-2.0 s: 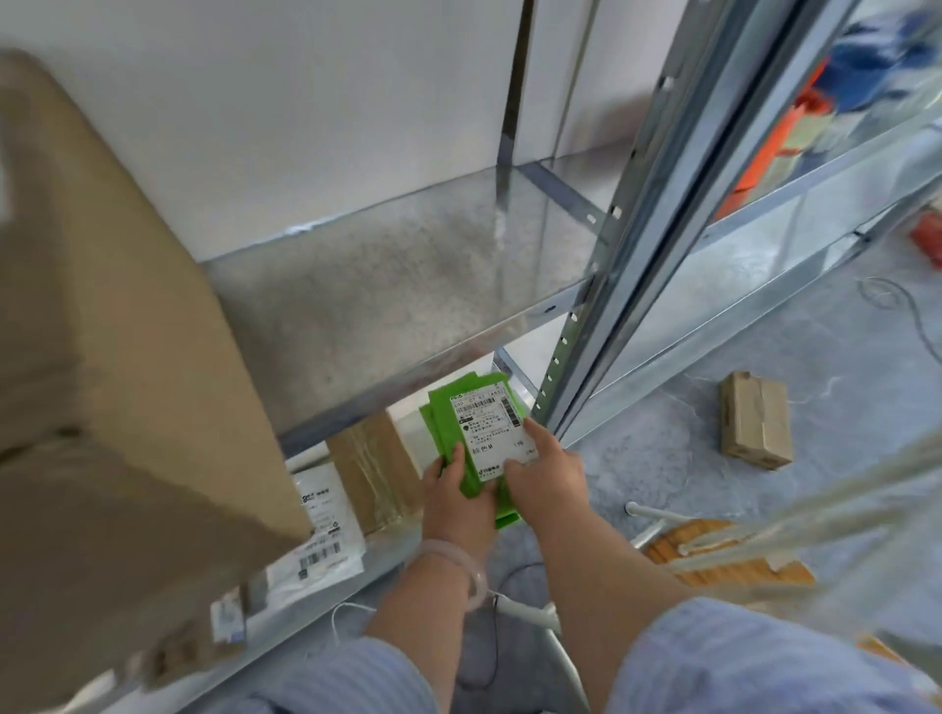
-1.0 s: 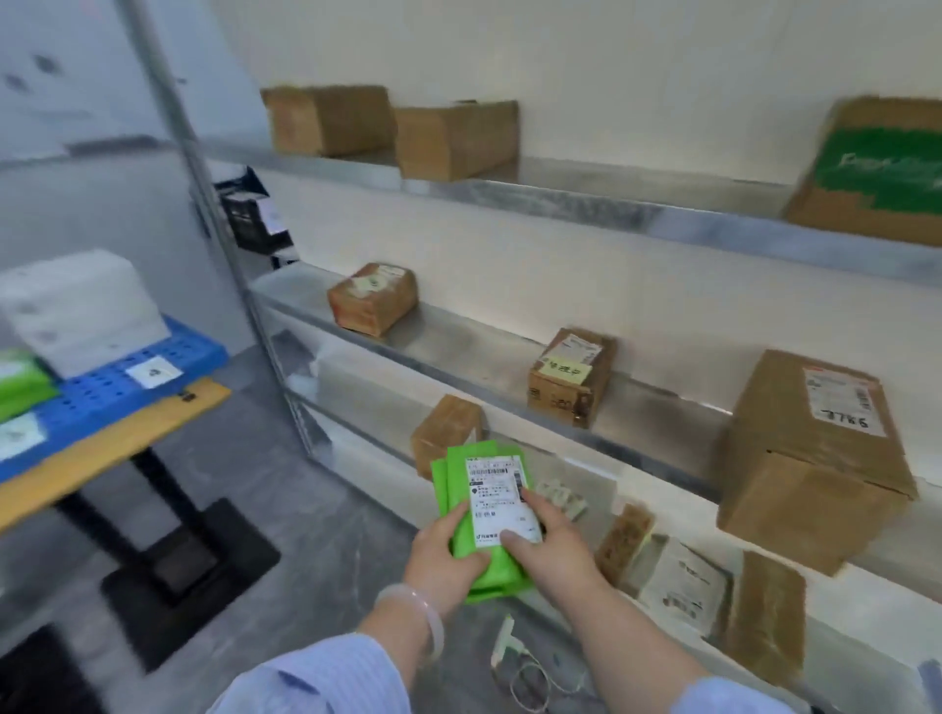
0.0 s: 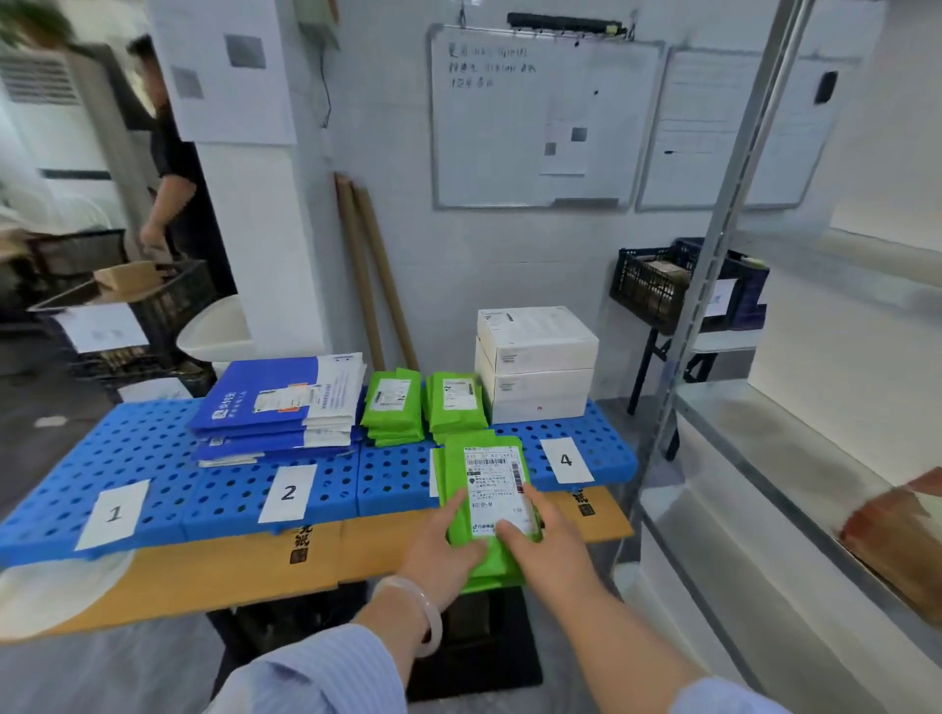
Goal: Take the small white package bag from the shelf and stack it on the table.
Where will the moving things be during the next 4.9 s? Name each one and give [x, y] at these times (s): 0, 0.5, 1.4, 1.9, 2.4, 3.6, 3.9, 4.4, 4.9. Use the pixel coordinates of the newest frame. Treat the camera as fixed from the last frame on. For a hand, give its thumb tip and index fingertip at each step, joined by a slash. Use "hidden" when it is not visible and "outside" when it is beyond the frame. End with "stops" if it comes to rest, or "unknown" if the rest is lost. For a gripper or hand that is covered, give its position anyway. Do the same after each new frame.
stack of green mailer bags: [487, 504] [463, 417] [460, 401] [466, 395] stops
left hand: [486, 542]/[468, 486] [460, 423]/[446, 391] [460, 397]/[449, 367] [576, 446]/[578, 400] outside unknown
right hand: [497, 523]/[521, 482] [479, 415]/[484, 385] [468, 397]/[482, 379] [568, 467]/[609, 426] outside unknown

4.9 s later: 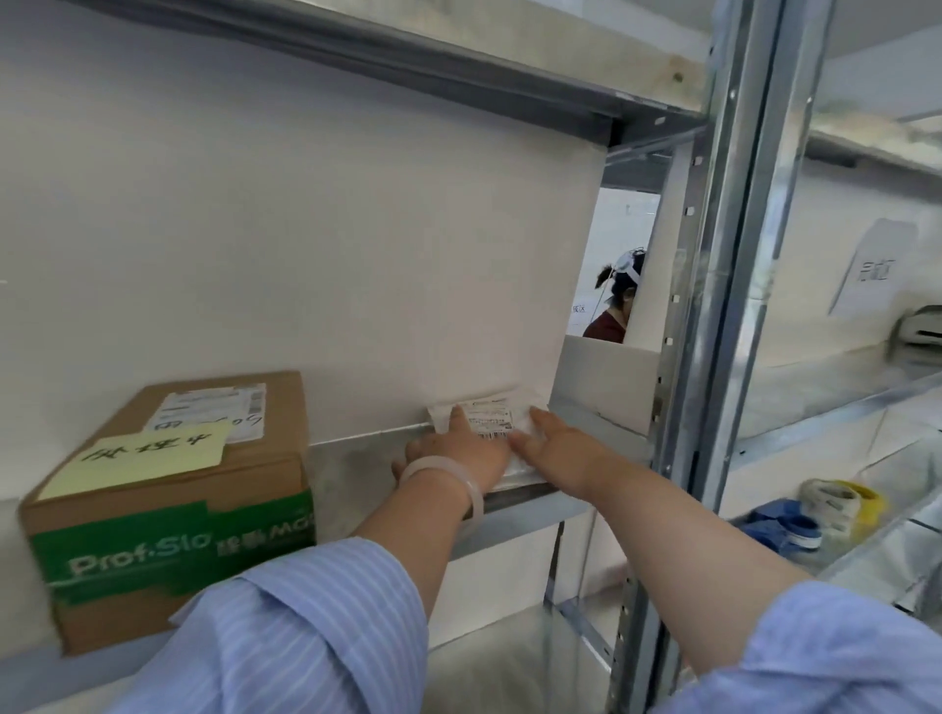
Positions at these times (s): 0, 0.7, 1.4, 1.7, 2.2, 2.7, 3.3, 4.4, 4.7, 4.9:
white package bag with yellow mark: [493, 431] [522, 409] [83, 503] hidden hidden hidden hidden hidden hidden hidden
left hand: [503, 433]/[457, 405] [532, 428]/[476, 374] [102, 521]/outside unknown
right hand: [508, 429]/[530, 405] [536, 421]/[553, 369] [142, 509]/[177, 375] unknown

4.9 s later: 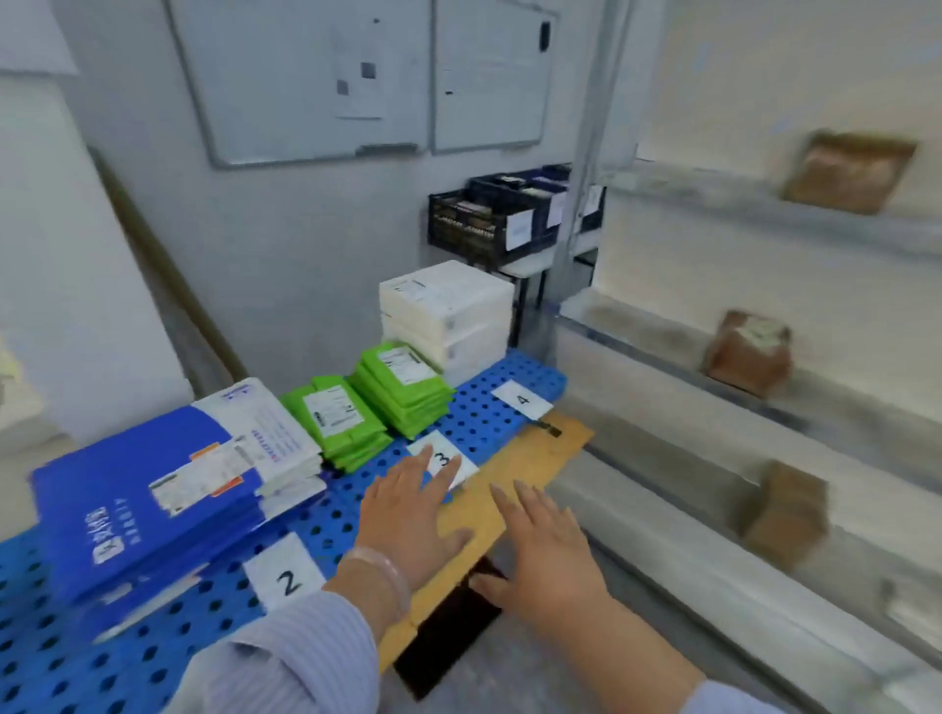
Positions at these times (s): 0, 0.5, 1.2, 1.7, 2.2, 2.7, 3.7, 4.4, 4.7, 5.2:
small white barcode package bags: [913, 611] [913, 611] [913, 611] [913, 611] [913, 611] [913, 611] [923, 631] outside outside [782, 611]
left hand: [476, 520]/[457, 445] [751, 514]/[736, 448] outside outside outside outside [926, 638]/[911, 607] outside outside [883, 662]/[800, 602]
right hand: [469, 569]/[495, 473] [737, 556]/[775, 492] outside outside outside outside outside outside outside [919, 652]/[856, 583]

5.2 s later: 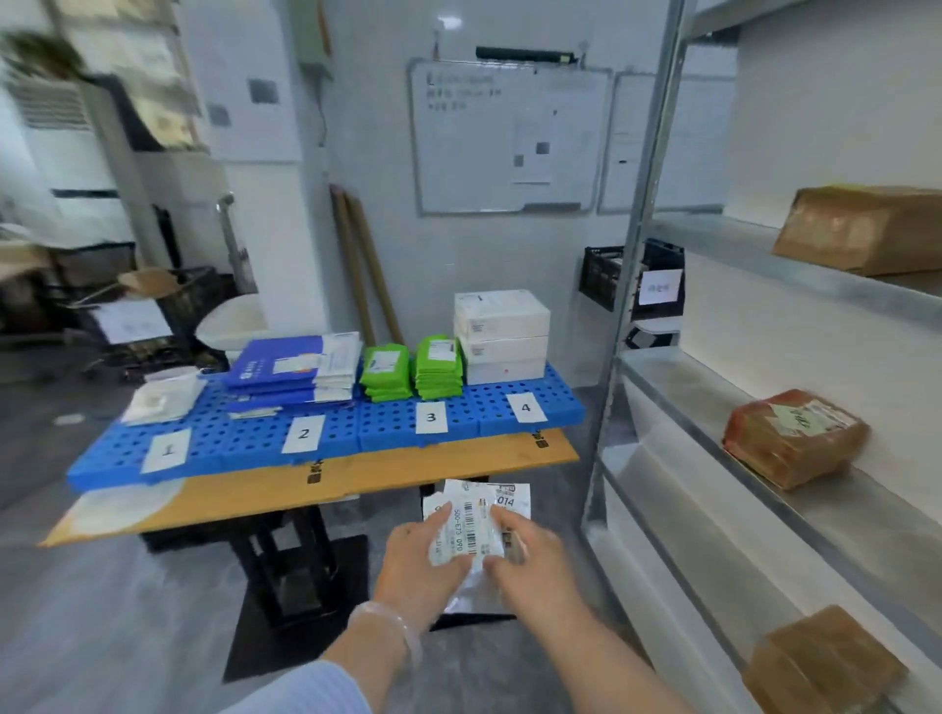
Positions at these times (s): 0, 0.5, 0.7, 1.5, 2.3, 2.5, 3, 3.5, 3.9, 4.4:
small white barcode package bags: [477, 539] [307, 456] [285, 433] [183, 404] [161, 398] [172, 397] stops
left hand: [467, 559]/[452, 506] [276, 469]/[278, 430] [258, 438]/[254, 407] [149, 398]/[154, 377] [162, 387]/[164, 369] [176, 391]/[177, 369] [187, 426]/[189, 393] [327, 464]/[347, 422] [472, 540]/[509, 494] outside
right hand: [488, 562]/[487, 506] [310, 457]/[307, 425] [285, 428]/[286, 400] [174, 389]/[184, 376] [173, 376]/[192, 360] [182, 383]/[202, 363] [179, 436]/[210, 399] [310, 479]/[357, 435] [453, 548]/[516, 518] outside

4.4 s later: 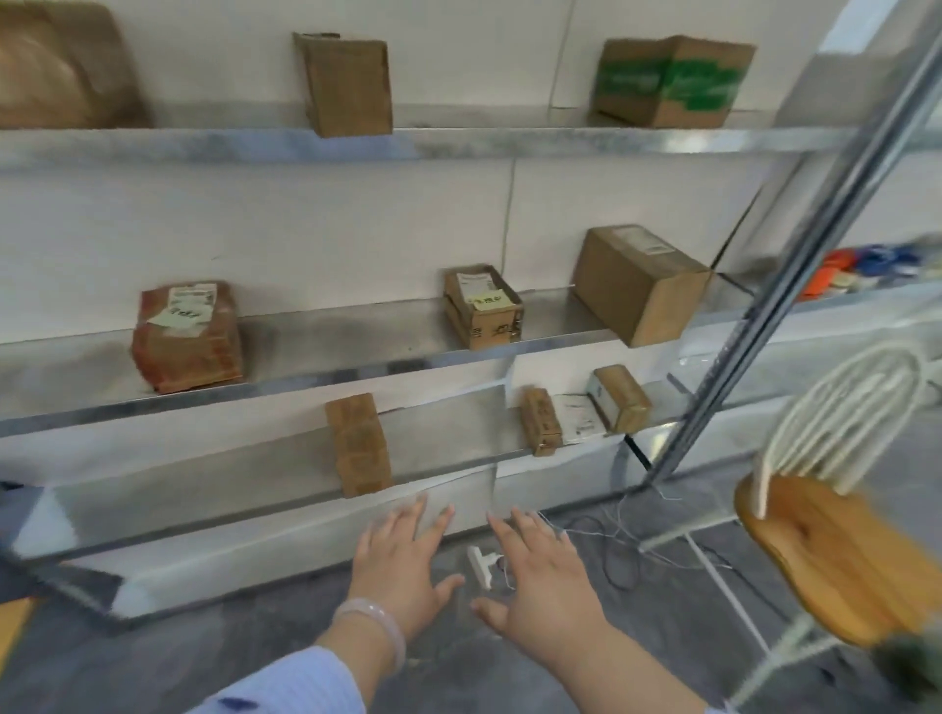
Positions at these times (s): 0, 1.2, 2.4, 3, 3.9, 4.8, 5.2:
white package bag with black print: [578, 417] [578, 417] [608, 420] [579, 400] hidden hidden hidden
left hand: [468, 564]/[451, 491] [603, 427]/[594, 406] [602, 437]/[600, 421] [583, 432]/[561, 405] unknown
right hand: [469, 593]/[490, 502] [603, 433]/[609, 420] [630, 442]/[632, 423] [604, 413]/[593, 387] unknown

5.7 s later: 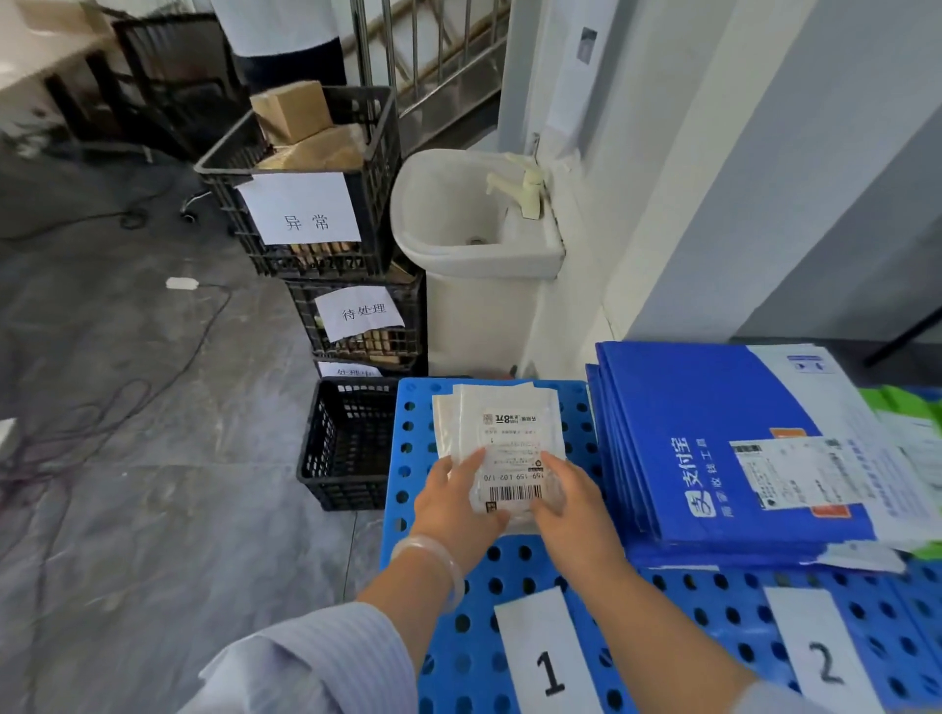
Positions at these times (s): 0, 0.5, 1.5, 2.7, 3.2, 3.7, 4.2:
small white packet marked 20: [359, 641] [359, 641] [359, 641] [366, 641] [316, 608] [181, 603] [275, 586]
left hand: [503, 505]/[477, 443] [502, 522]/[469, 454] outside/[139, 643] [352, 652]/[351, 623] [304, 617]/[302, 594] [166, 617]/[166, 574] [254, 608]/[272, 531]
right hand: [533, 497]/[539, 448] [522, 531]/[539, 461] outside/[188, 662] [373, 653]/[373, 650] [331, 610]/[336, 605] [197, 613]/[225, 572] [297, 610]/[331, 579]

